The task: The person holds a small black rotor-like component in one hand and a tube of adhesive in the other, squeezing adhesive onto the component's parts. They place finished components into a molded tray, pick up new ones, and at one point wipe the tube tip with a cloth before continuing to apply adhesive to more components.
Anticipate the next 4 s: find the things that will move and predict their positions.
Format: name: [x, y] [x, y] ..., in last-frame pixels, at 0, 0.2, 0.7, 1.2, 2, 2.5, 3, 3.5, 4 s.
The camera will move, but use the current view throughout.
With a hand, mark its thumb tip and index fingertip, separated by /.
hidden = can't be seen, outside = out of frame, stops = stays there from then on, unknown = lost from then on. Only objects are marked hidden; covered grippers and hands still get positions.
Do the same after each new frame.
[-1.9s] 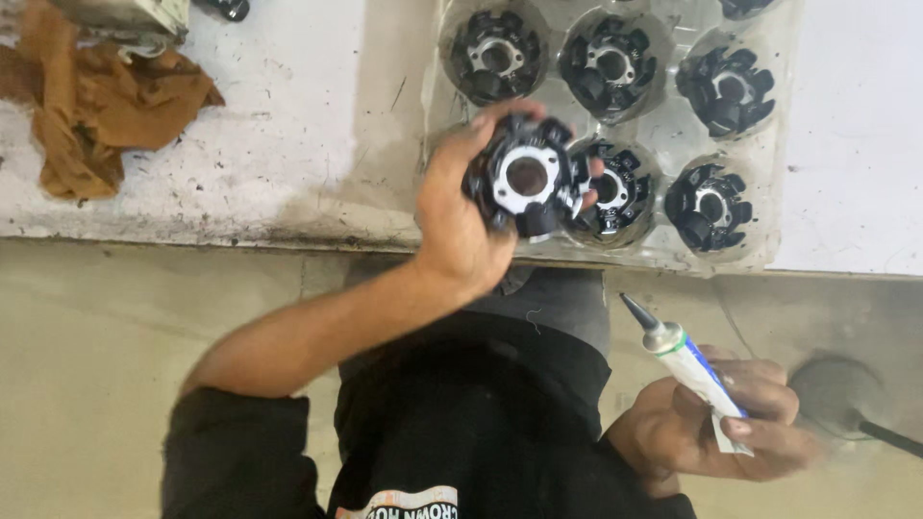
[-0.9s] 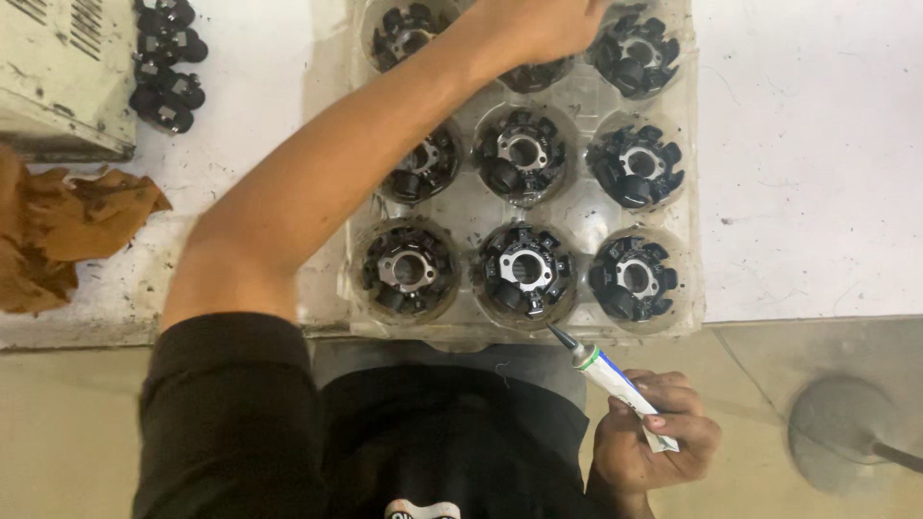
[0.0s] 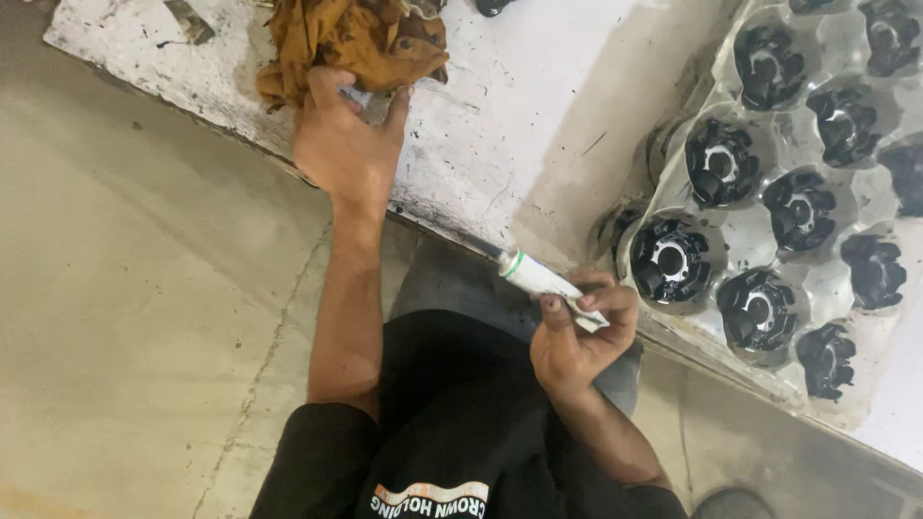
white and blue adhesive tube: [542, 281] [529, 223] [477, 186] [451, 186] [440, 207] [459, 223] [458, 243] [464, 267] [468, 269]
stained orange cloth: [353, 43] [346, 50] [336, 79] [348, 96] [364, 135] [391, 176] [408, 196] [442, 212] [476, 220]
left hand: [401, 89]/[354, 83] [353, 89]/[340, 87] [359, 148]/[346, 116] [373, 162]/[362, 142] [379, 190]/[368, 173] [384, 221]/[369, 208] [401, 238]/[381, 226] [414, 238]/[403, 232] [426, 227]/[437, 211]
right hand: [550, 297]/[589, 305] [540, 239]/[573, 241] [486, 196]/[514, 194] [462, 196]/[486, 193] [447, 210]/[450, 194] [484, 232]/[501, 208] [493, 247]/[505, 232] [497, 273]/[515, 237] [486, 289]/[484, 290]

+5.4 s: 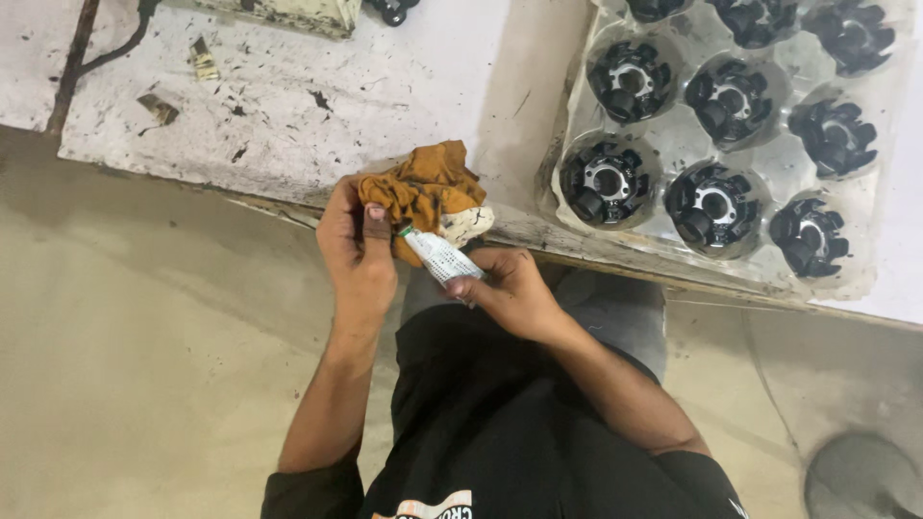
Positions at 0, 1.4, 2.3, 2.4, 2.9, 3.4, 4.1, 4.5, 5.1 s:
white and blue adhesive tube: [437, 255] [450, 255] [452, 253] [455, 253] [452, 251] [455, 250] [450, 254] [460, 255] [460, 260]
stained orange cloth: [424, 195] [449, 196] [453, 192] [456, 192] [464, 184] [451, 179] [454, 190] [463, 191] [465, 192]
left hand: [377, 198]/[388, 190] [408, 197]/[414, 190] [402, 190]/[414, 183] [406, 188]/[420, 182] [417, 183]/[424, 172] [404, 178]/[416, 173] [406, 182]/[422, 171] [410, 180]/[427, 168] [409, 176]/[431, 164]
right hand: [447, 284]/[448, 287] [477, 262]/[453, 282] [465, 280]/[456, 284] [465, 274]/[453, 282] [475, 260]/[451, 269] [473, 289]/[462, 288] [467, 294]/[449, 295] [483, 286]/[470, 296] [505, 295]/[479, 274]

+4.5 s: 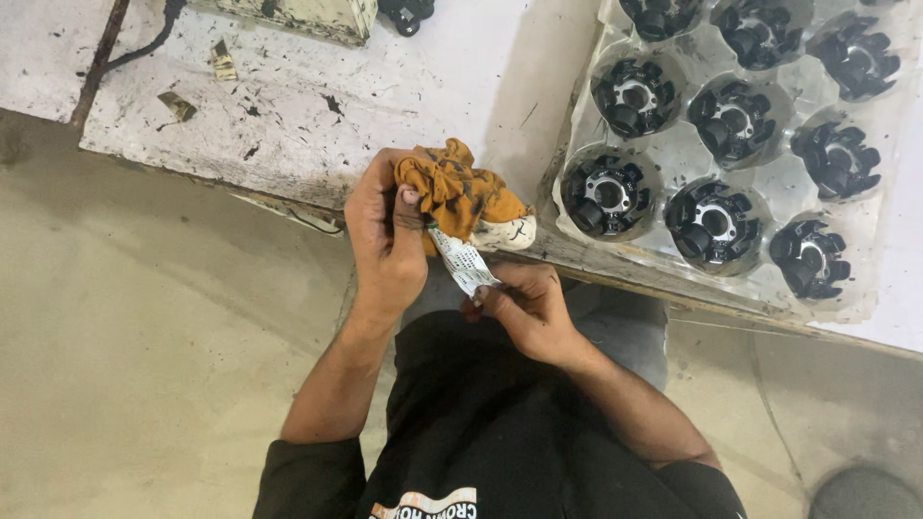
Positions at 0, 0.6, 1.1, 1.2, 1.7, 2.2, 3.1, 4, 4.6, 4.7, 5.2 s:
white and blue adhesive tube: [459, 258] [458, 263] [461, 262] [466, 265] [472, 258] [479, 265] [478, 279] [504, 275] [495, 281] [494, 281] [503, 285]
stained orange cloth: [461, 193] [464, 195] [471, 196] [475, 198] [483, 194] [482, 199] [485, 205] [512, 219] [530, 211] [533, 212] [523, 223]
left hand: [410, 180]/[429, 170] [410, 176]/[432, 167] [415, 168]/[439, 164] [423, 179]/[442, 171] [441, 180]/[452, 175] [444, 189]/[456, 181] [436, 177]/[459, 182] [485, 202]/[491, 192] [492, 177]/[503, 195] [494, 179]/[504, 198] [476, 194]/[491, 198]
right hand: [480, 290]/[466, 300] [501, 300]/[477, 278] [495, 302]/[507, 300] [496, 298]/[523, 290] [482, 294]/[476, 280] [481, 296]/[471, 289] [500, 323]/[492, 334] [501, 289]/[536, 295] [472, 340]/[474, 328] [475, 335]/[473, 330] [483, 350]/[499, 318]

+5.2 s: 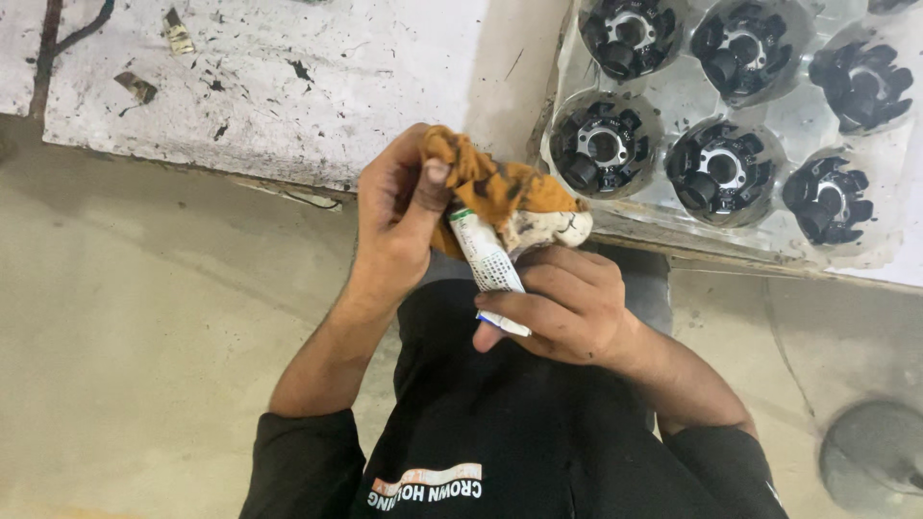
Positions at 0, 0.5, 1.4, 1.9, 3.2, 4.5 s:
white and blue adhesive tube: [486, 259] [499, 214] outside outside outside outside
stained orange cloth: [502, 190] [441, 151] outside outside outside outside
left hand: [445, 163]/[466, 165] [406, 198]/[397, 177] outside outside outside [61, 8]/[74, 20]
right hand: [470, 329]/[483, 296] [504, 243]/[515, 193] outside outside outside outside

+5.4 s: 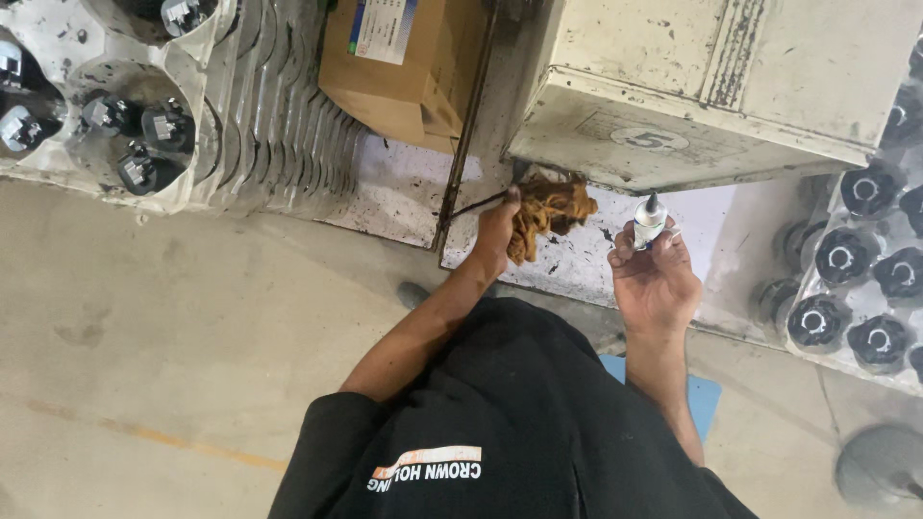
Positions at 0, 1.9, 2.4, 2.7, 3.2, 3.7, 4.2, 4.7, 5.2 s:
white and blue adhesive tube: [649, 223] [382, 131] [367, 134] [353, 149] [69, 89] outside outside [28, 165] [30, 160]
stained orange cloth: [548, 211] [236, 142] stops
right hand: [668, 241]/[663, 223] [383, 162]/[381, 151] [363, 160]/[373, 141] [341, 180]/[365, 162] [29, 135]/[114, 101] outside outside [30, 197]/[26, 177] [31, 205]/[27, 172]

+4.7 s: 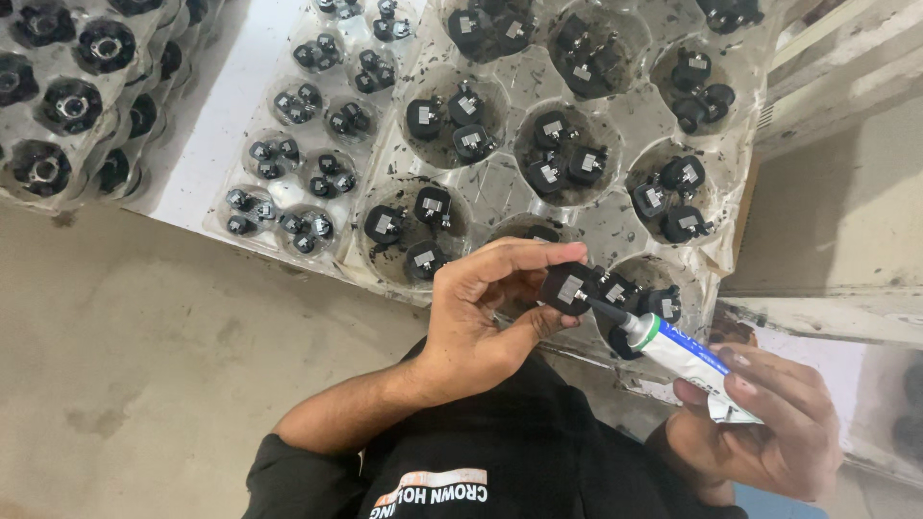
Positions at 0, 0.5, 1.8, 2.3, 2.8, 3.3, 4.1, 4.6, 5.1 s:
white and blue adhesive tube: [687, 360] [685, 356] [689, 351] [795, 332] [793, 335] [804, 339] [791, 334] [708, 362] [673, 370]
small black coil component: [570, 288] [566, 282] [586, 297] [588, 219] hidden hidden hidden hidden hidden
small black coil component: hidden hidden hidden hidden hidden hidden [620, 88] [574, 285] [565, 291]
left hand: [557, 312]/[576, 252] [560, 305]/[574, 246] [562, 320]/[591, 272] [565, 231]/[589, 189] unknown
right hand: [674, 385]/[736, 382] [674, 392]/[737, 378] [697, 357]/[745, 373] [810, 355]/[868, 349] [807, 359]/[830, 354] [824, 369]/[840, 356] [797, 363]/[835, 358] [723, 372]/[769, 388] [683, 390]/[731, 409]

